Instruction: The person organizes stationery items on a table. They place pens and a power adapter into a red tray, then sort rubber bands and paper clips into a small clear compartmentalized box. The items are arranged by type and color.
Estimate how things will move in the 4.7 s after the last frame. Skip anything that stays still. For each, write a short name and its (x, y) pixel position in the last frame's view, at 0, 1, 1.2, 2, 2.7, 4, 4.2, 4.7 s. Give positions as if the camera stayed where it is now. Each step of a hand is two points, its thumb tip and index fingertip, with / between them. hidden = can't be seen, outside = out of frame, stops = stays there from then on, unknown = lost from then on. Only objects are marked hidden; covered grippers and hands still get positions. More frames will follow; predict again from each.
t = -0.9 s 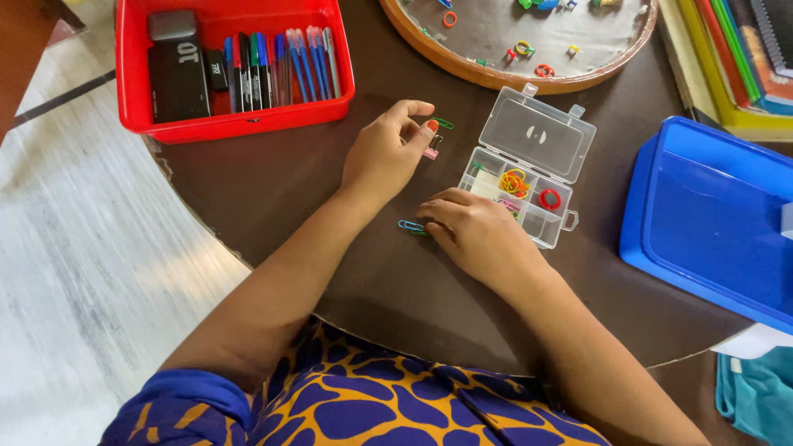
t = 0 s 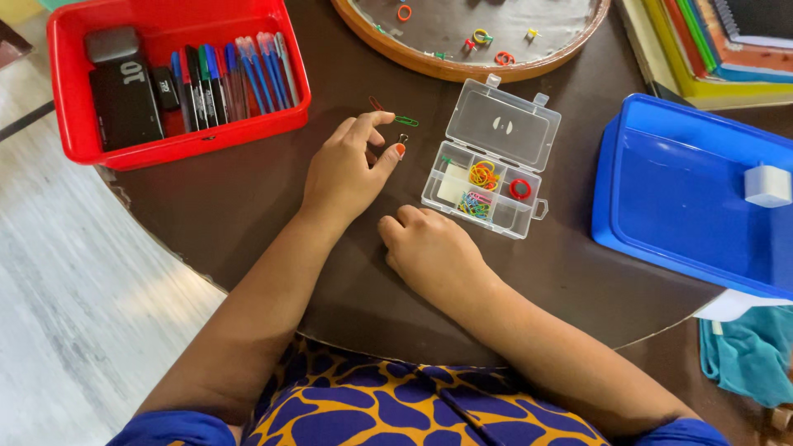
pink binder clip: (401, 145) (403, 163) (405, 163) (417, 156) (432, 176) (431, 172) (431, 167) (437, 163)
left hand: (399, 150)/(389, 119) (404, 166)/(390, 162) (409, 174)/(406, 142) (424, 173)/(421, 158) (432, 180)/(435, 148) (425, 172)/(432, 148) (427, 168)/(428, 143) (429, 165)/(423, 150)
right hand: (394, 251)/(398, 240) (474, 172)/(469, 157) (478, 167)/(471, 152) (451, 173)/(446, 153) (450, 170)/(456, 159) (441, 187)/(458, 183) (439, 188)/(452, 181) (447, 173)/(453, 168)

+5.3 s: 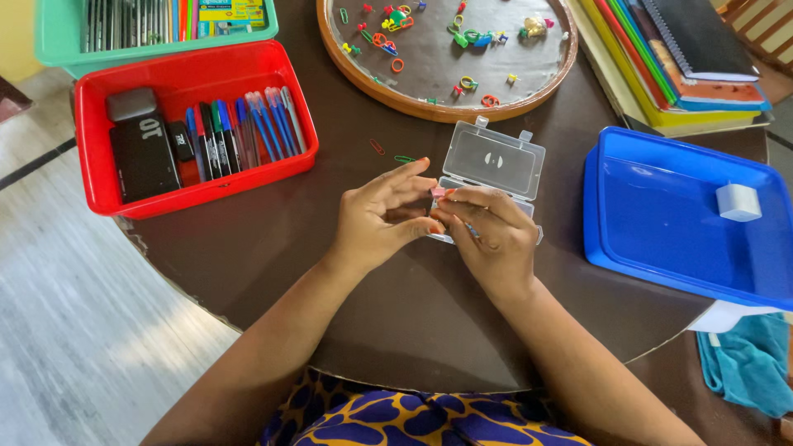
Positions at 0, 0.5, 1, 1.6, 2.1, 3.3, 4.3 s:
pink binder clip: (439, 192) (435, 199) (441, 208) (432, 201) (434, 203) (428, 220) hidden
left hand: (433, 222)/(421, 161) (427, 206)/(430, 173) (428, 212)/(434, 182) (435, 209)/(434, 181) (430, 209)/(432, 180) (440, 220)/(433, 171) (427, 206)/(423, 167)
right hand: (446, 212)/(445, 200) (457, 201)/(455, 197) (459, 204)/(453, 200) (445, 207)/(444, 199) (443, 212)/(447, 186) (473, 190)/(481, 186) (435, 219)/(443, 213)

